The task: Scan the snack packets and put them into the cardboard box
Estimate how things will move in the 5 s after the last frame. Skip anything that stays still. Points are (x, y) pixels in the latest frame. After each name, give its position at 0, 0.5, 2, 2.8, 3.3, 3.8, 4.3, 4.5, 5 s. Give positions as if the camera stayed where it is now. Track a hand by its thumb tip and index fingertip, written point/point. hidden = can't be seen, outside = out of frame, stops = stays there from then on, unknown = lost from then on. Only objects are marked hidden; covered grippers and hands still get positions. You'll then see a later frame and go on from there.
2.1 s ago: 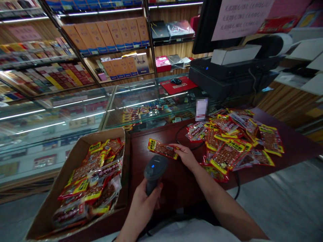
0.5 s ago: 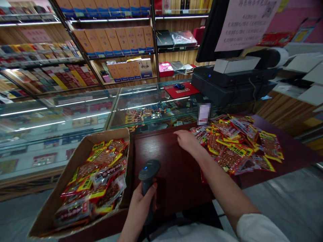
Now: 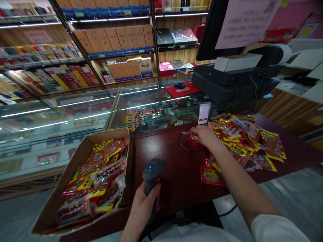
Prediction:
gray handheld barcode scanner: (152, 175) (155, 175) (156, 171) (150, 186) (150, 174) (150, 173) (153, 176) (158, 178) (159, 176)
narrow clear snack packet: (196, 133) (175, 150) (174, 146) (113, 151) (106, 161) stops
small red snack packet: (212, 176) (212, 176) (212, 176) (212, 176) (212, 176) (177, 150) (170, 146) (173, 143) (169, 143)
left hand: (160, 182)/(158, 181) (163, 183)/(160, 182) (165, 178)/(161, 178) (154, 180)/(152, 183) (157, 178)/(156, 175) (157, 178)/(155, 174) (160, 181)/(159, 179) (167, 185)/(163, 190) (167, 183)/(164, 185)
right hand: (194, 135)/(190, 133) (178, 155)/(173, 147) (173, 149)/(174, 144) (114, 159)/(118, 147) (208, 174)/(198, 161) (181, 151)/(175, 148) (174, 145)/(171, 139) (173, 143)/(171, 139) (168, 143)/(168, 141)

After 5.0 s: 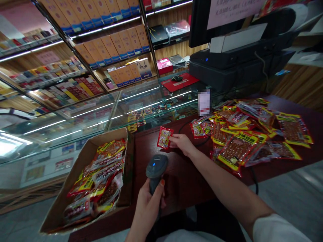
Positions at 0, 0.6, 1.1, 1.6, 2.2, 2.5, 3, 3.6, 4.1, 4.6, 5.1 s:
gray handheld barcode scanner: (156, 173) (156, 172) (156, 173) (149, 177) (150, 174) (150, 174) (150, 174) (149, 175) (152, 175) (156, 171) (156, 169)
small red snack packet: (165, 138) (164, 139) (167, 138) (105, 152) (102, 168) stops
narrow clear snack packet: hidden hidden hidden hidden hidden hidden hidden (195, 122) (176, 131) (177, 134) (174, 139)
left hand: (164, 180)/(163, 182) (164, 180)/(163, 182) (164, 179)/(162, 183) (154, 181)/(157, 179) (155, 179)/(158, 178) (155, 180)/(157, 178) (154, 180)/(157, 179) (154, 181)/(157, 179) (155, 181)/(159, 179) (163, 179)/(162, 184) (164, 179)/(162, 184)
right hand: (166, 138)/(166, 137) (166, 138)/(165, 138) (168, 137)/(168, 137) (108, 140)/(107, 141) (201, 126)/(198, 120) (201, 123)/(199, 116) (201, 112)/(207, 99) (201, 121)/(198, 118) (179, 135)/(181, 131) (179, 138)/(176, 130) (178, 143)/(172, 136)

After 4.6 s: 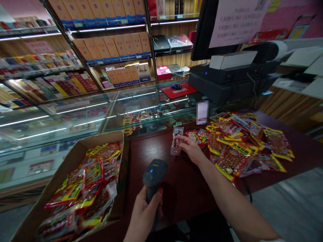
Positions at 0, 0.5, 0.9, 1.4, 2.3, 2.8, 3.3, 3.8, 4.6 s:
gray handheld barcode scanner: (154, 179) (155, 177) (157, 180) (157, 180) (145, 184) (146, 181) (153, 180) (164, 177) (149, 179)
narrow clear snack packet: (177, 141) (173, 146) (174, 150) (173, 152) (56, 200) stops
small red snack packet: (194, 137) (194, 137) (194, 137) (194, 137) (194, 137) (193, 138) (177, 141) (175, 141) (153, 140)
left hand: (162, 189)/(160, 194) (163, 189)/(160, 194) (164, 190)/(162, 195) (164, 190)/(162, 196) (150, 190)/(153, 189) (151, 188)/(153, 186) (160, 187)/(160, 191) (171, 188)/(169, 191) (155, 186)/(158, 184)
right hand: (179, 145)/(176, 137) (177, 151)/(171, 143) (179, 155)/(169, 147) (178, 155)/(169, 148) (149, 142)/(148, 138) (189, 141)/(195, 132) (179, 139)/(179, 138) (177, 140)/(178, 137) (155, 137)/(157, 136)

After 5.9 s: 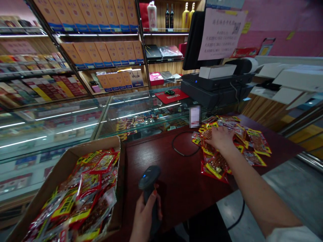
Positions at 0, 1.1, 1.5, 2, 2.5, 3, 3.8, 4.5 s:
gray handheld barcode scanner: (149, 184) (150, 183) (151, 182) (151, 179) (153, 176) (152, 176) (145, 183) (145, 183)
yellow-edged snack stick packet: (209, 136) (165, 150) (169, 142) (165, 142) (163, 143) (163, 142) (108, 175) (108, 175)
small red snack packet: hidden (196, 138) (196, 138) (196, 138) (196, 138) (196, 138) (196, 138) (176, 136)
left hand: (155, 190)/(157, 188) (156, 189)/(156, 188) (158, 188)/(158, 186) (160, 184)/(158, 184) (162, 181)/(160, 181) (162, 181)/(159, 181) (153, 189)/(153, 189) (153, 188)/(153, 187)
right hand: (206, 138)/(212, 129) (167, 146)/(168, 143) (172, 141)/(173, 140) (173, 139)/(171, 139) (171, 141)/(170, 141) (171, 141)/(171, 140) (160, 140)/(159, 135) (178, 137)/(175, 137)

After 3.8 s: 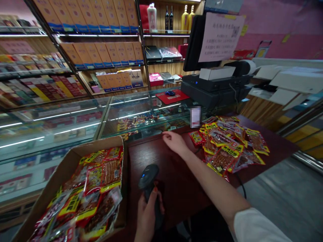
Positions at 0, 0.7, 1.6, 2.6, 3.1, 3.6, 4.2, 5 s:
gray handheld barcode scanner: (148, 182) (149, 181) (156, 176) (166, 181) (166, 180) (165, 181) (152, 186) (155, 182)
small red snack packet: (196, 138) (177, 136) (172, 147) (172, 149) (171, 149) (171, 149) (101, 168) (91, 184)
left hand: (157, 187)/(156, 188) (157, 187)/(156, 185) (166, 182)/(162, 181) (175, 191)/(171, 198) (174, 191)/(171, 199) (173, 191)/(169, 199) (160, 189)/(160, 189) (162, 189)/(162, 189)
right hand: (162, 140)/(161, 135) (180, 136)/(177, 136) (176, 145)/(173, 134) (173, 144)/(171, 138) (172, 144)/(171, 139) (173, 143)/(171, 138) (114, 152)/(116, 137) (218, 138)/(221, 131)

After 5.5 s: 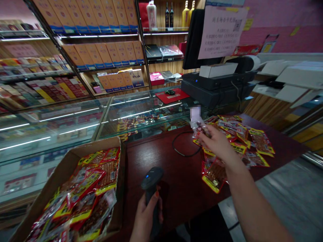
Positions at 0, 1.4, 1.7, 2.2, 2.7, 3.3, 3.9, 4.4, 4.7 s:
gray handheld barcode scanner: (151, 184) (154, 189) (154, 188) (152, 187) (147, 192) (147, 189) stops
narrow clear snack packet: (200, 129) (170, 158) (169, 160) (169, 156) (100, 163) hidden hidden hidden hidden
large yellow-ended snack packet: (215, 175) (215, 175) (215, 175) (215, 175) (215, 175) (205, 178) (171, 152) (172, 151) (174, 146)
left hand: (157, 191)/(159, 190) (164, 199)/(161, 207) (163, 197)/(160, 202) (161, 194)/(159, 193) (153, 196)/(155, 196) (154, 196)/(155, 195) stops
right hand: (198, 133)/(198, 128) (165, 159)/(160, 158) (165, 160)/(160, 160) (164, 151)/(160, 146) (121, 148)/(118, 138) (215, 172)/(199, 166) (170, 150)/(166, 147) (172, 151)/(169, 150) (173, 151)/(172, 145)

